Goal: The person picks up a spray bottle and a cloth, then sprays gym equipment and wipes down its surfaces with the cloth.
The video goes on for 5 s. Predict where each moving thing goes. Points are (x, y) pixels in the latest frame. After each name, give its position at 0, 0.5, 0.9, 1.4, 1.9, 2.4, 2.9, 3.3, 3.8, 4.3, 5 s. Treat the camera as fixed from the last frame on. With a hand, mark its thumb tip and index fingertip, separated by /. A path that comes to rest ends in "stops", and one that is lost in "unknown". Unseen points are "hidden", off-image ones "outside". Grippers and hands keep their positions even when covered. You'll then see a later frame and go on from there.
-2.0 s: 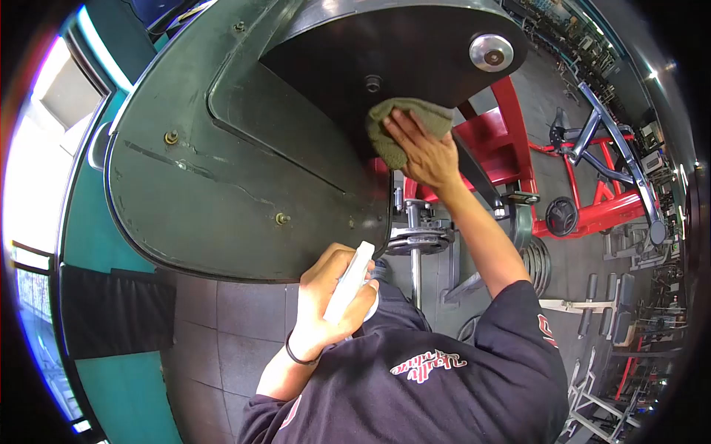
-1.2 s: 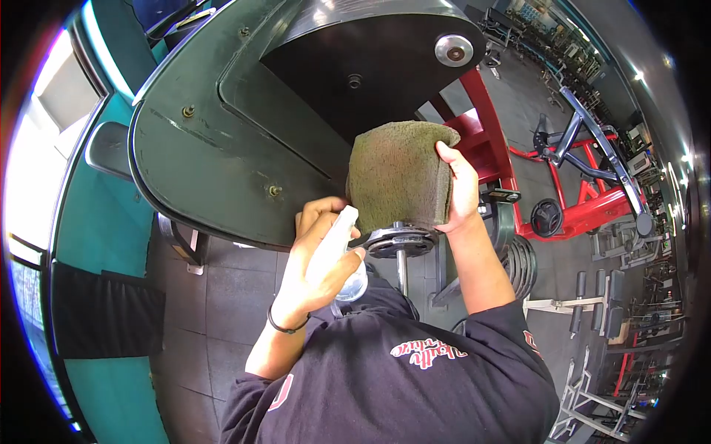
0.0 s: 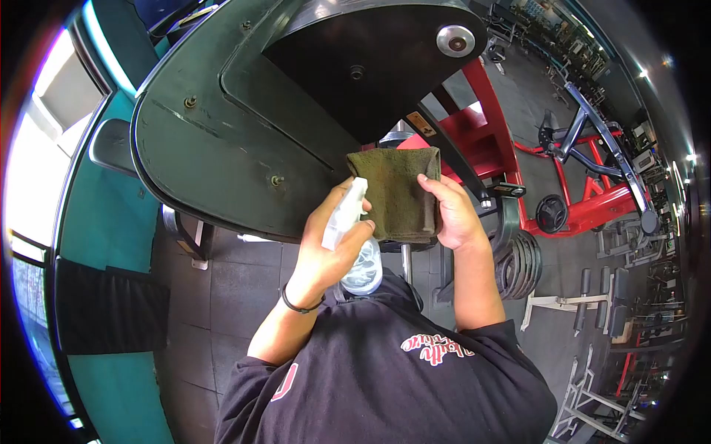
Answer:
clear spray bottle with white trigger: (354, 242) (389, 240) (382, 240) (373, 247) (380, 257) (357, 254) (458, 202) (437, 193) (392, 209) (347, 269) (313, 295)
olive green cloth: (397, 194) (423, 194) (417, 198) (388, 211) (407, 224) (429, 223) (514, 229) (462, 199) (443, 199) (522, 115) (347, 101)
left hand: (368, 227)/(361, 187) (418, 237)/(404, 200) (408, 243)/(392, 205) (383, 230)/(371, 213) (396, 238)/(382, 226) (376, 235)/(365, 216) (484, 238)/(479, 192) (462, 179)/(462, 141) (418, 178)/(406, 166) (364, 252)/(344, 214) (325, 291)/(311, 257)
right hand: (422, 177)/(406, 171) (435, 188)/(422, 175) (418, 226)/(404, 187) (398, 249)/(401, 221) (422, 223)/(418, 222) (473, 157)/(463, 153) (530, 109)/(502, 105) (461, 112)/(419, 80) (458, 163)/(424, 160) (543, 136)/(525, 95) (349, 117)/(330, 93)

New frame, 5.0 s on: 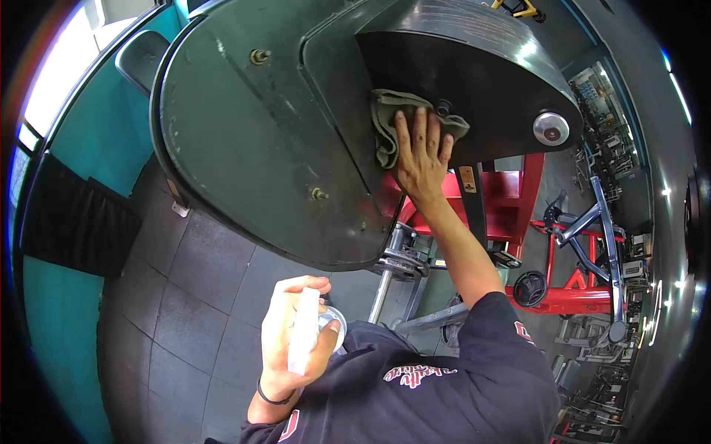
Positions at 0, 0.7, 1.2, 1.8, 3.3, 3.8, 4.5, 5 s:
clear spray bottle with white trigger: (314, 331) (319, 324) (315, 325) (334, 323) (370, 323) (228, 328) (91, 182) (137, 73)
olive green cloth: (411, 125) (483, 105) (467, 103) (458, 144) (563, 96) (559, 83) (533, 54) (583, 156)
left hand: (326, 328)/(327, 292) (328, 325)/(327, 288) (327, 324)/(327, 288) (342, 326)/(347, 296) (380, 316)/(379, 295) (245, 332)/(247, 312) (95, 192)/(99, 173) (139, 73)/(148, 65)
right hand: (405, 143)/(398, 111) (462, 126)/(485, 88) (465, 136)/(474, 87) (437, 163)/(438, 132) (551, 108)/(578, 89) (550, 82)/(571, 70) (521, 47)/(560, 52) (578, 164)/(589, 168)

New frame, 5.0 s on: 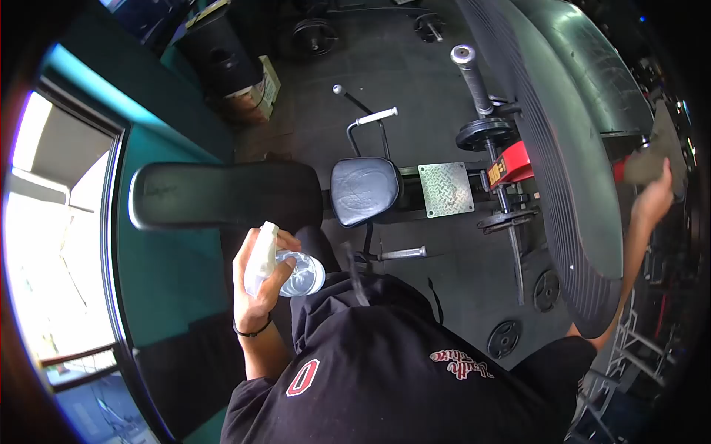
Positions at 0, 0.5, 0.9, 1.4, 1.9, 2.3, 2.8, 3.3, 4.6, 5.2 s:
clear spray bottle with white trigger: (284, 268) (332, 149) (363, 135) (387, 65) (367, 45) outside hidden outside outside outside
olive green cloth: (658, 153) (628, 261) (609, 261) (645, 292) (613, 253) (633, 195) (620, 209) (622, 205) (654, 208) (628, 87)
left hand: (290, 266)/(286, 247) (336, 143)/(337, 120) (367, 128)/(365, 111) (383, 57)/(380, 51) (371, 41)/(370, 38) outside outside outside outside outside
right hand: (658, 166)/(660, 156) (632, 282)/(632, 268) (612, 292)/(617, 275) (660, 323)/(659, 301) (620, 264)/(612, 283) (640, 209)/(640, 203) (623, 228)/(628, 225) (622, 230)/(635, 221) (662, 209)/(656, 213) (600, 67)/(636, 78)

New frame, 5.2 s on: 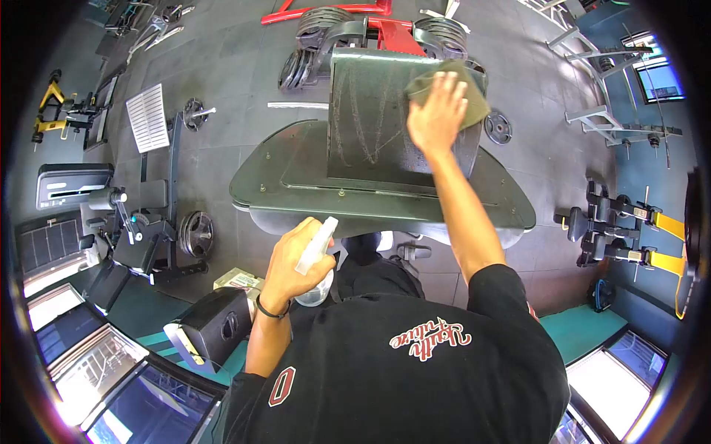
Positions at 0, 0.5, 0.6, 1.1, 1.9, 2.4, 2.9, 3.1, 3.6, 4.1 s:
clear spray bottle with white trigger: (315, 269) (315, 264) (325, 258) (317, 248) (315, 248) stops
olive green cloth: (448, 98) (406, 85) (369, 118) (365, 136) (394, 64) (389, 62) (362, 60) (356, 126) (355, 133) (367, 157)
left hand: (327, 260)/(328, 237) (328, 257)/(327, 239) (338, 254)/(339, 233) (327, 238)/(323, 226) (323, 236)/(323, 228) (325, 240)/(325, 230) stops
right hand: (415, 101)/(443, 72) (380, 109)/(383, 69) (356, 154)/(343, 116) (359, 173)/(344, 136) (374, 91)/(376, 56) (366, 91)/(370, 54) (342, 84)/(344, 50) (344, 161)/(333, 123) (346, 166)/(335, 130) (376, 189)/(349, 161)

